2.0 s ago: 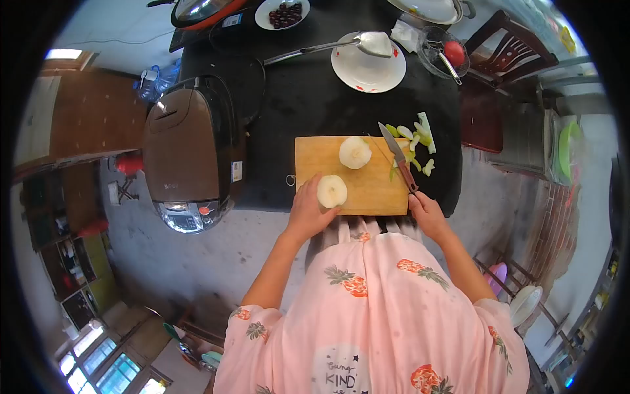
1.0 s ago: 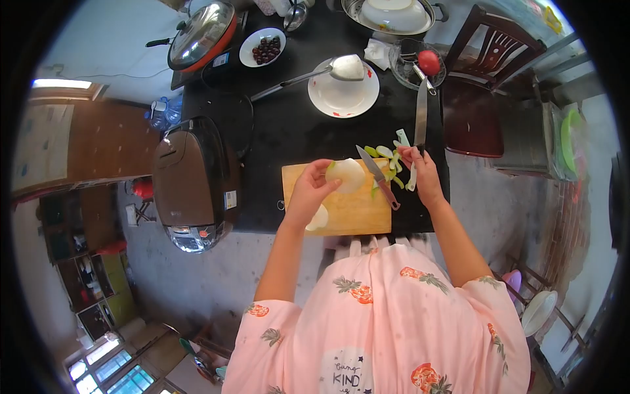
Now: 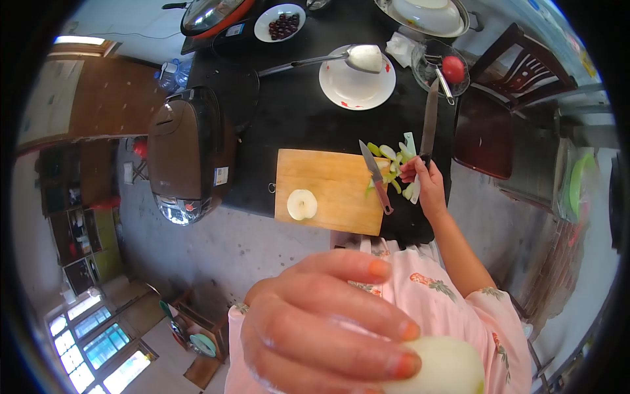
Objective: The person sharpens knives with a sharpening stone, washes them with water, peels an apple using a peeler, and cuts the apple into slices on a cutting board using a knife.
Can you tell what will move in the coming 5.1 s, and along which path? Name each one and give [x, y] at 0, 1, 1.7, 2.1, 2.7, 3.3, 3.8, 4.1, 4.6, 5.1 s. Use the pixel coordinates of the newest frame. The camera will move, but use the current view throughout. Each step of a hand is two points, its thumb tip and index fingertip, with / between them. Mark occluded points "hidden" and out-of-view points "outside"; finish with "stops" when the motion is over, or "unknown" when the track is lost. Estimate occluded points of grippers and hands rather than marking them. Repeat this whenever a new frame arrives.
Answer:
peeled green apple chunk: [443, 366] [363, 189] hidden hidden [353, 184] stops
small knife with brown handle: [376, 176] [376, 176] [380, 183] [379, 185] [374, 159] [375, 175] stops
long knife with black and white handle: [428, 138] [413, 125] [405, 148] [405, 128] [404, 138] [411, 148] stops
clear textured glass bowl: [439, 69] [439, 69] [439, 69] [439, 69] [439, 69] [439, 69] [436, 66] [435, 69] [374, 108] [291, 149]
red apple: [452, 69] [452, 69] [452, 69] [452, 69] [452, 69] [451, 64] [448, 65] [451, 68] [439, 88] [354, 90]
metal peeler: [441, 79] [441, 79] [441, 79] [441, 79] [441, 79] [441, 79] [435, 65] [461, 62] [454, 78] [359, 75]
left hand: [381, 369]/[367, 376] [359, 191]/[364, 169] [387, 181]/[389, 172] [398, 183]/[399, 172] [404, 182]/[405, 172] [438, 130]/[436, 125] [433, 85]/[431, 91] [431, 87]/[430, 88] [352, 135]/[353, 128] [284, 192]/[282, 178]
right hand: [419, 159]/[410, 165] [402, 145]/[394, 150] [417, 169]/[411, 168] [433, 177]/[431, 171] [428, 167]/[434, 159] [441, 80]/[458, 56] [445, 79]/[448, 58] [459, 64]/[461, 53] [446, 80]/[443, 70] [357, 90]/[359, 69]

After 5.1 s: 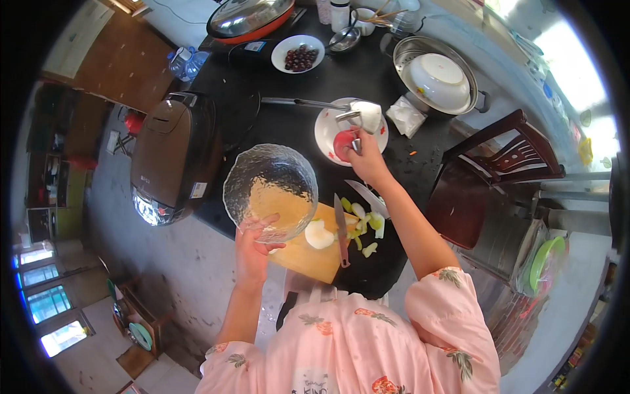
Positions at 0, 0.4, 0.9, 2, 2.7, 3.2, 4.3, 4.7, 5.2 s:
clear textured glass bowl: [271, 193] [259, 193] [261, 200] [179, 385] outside outside outside outside [174, 383]
red apple: [345, 145] [392, 181] [395, 185] stops
metal peeler: [354, 133] [408, 177] [424, 180] hidden hidden hidden hidden hidden hidden
left hand: [254, 230]/[255, 215] [239, 224]/[243, 211] [236, 227]/[239, 213] outside/[187, 393] outside outside outside outside [135, 367]/[130, 358]
right hand: [348, 148]/[356, 128] [392, 179]/[396, 169] [413, 177]/[414, 178] [181, 386]/[182, 376] outside outside outside outside [182, 392]/[181, 385]

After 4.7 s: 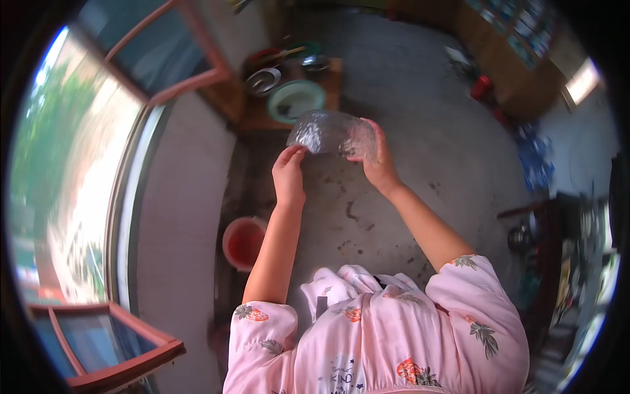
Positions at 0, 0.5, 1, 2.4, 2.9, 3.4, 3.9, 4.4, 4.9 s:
clear textured glass bowl: [332, 136] [561, 270] [540, 349] [575, 264] stops
left hand: [300, 155]/[302, 146] [552, 203]/[549, 190] [510, 186]/[508, 188] [572, 290]/[573, 285] [580, 287]/[581, 286] unknown
right hand: [363, 146]/[365, 123] [556, 282]/[554, 276] [532, 352]/[531, 345] [571, 299]/[569, 300] [568, 308]/[567, 308] [572, 303]/[572, 302] [570, 312]/[568, 312] [569, 307]/[570, 307] [568, 305]/[569, 306]

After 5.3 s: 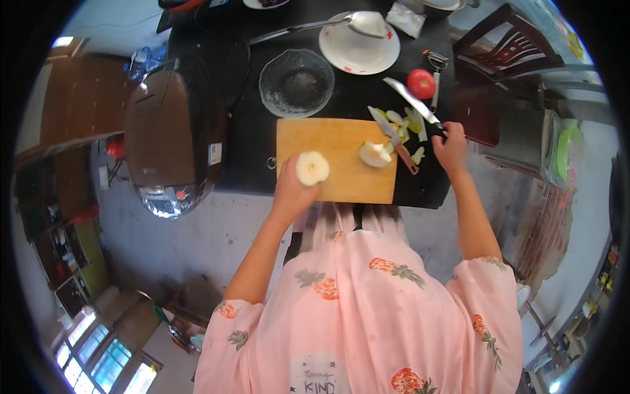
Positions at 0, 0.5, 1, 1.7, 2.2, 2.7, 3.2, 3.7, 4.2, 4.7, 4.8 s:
long knife with black and white handle: [418, 105] [350, 181] [347, 185] [345, 190] [341, 194] [338, 188] [338, 190] [338, 190] [342, 198] stops
left hand: [317, 184]/[298, 155] [317, 168]/[300, 159] [319, 167]/[302, 160] [314, 174]/[300, 161] [315, 171]/[300, 165] [322, 176]/[304, 169] [317, 174]/[304, 164] [316, 189]/[305, 167] [322, 190]/[308, 166] stops
right hand: [441, 134]/[445, 126] [371, 209]/[376, 205] [363, 214]/[371, 212] [356, 213]/[363, 210] [351, 222]/[360, 221] [341, 208]/[350, 205] [341, 212]/[350, 211] [341, 223]/[347, 221] [350, 236]/[356, 233] [353, 227]/[359, 225] [350, 223]/[357, 221]

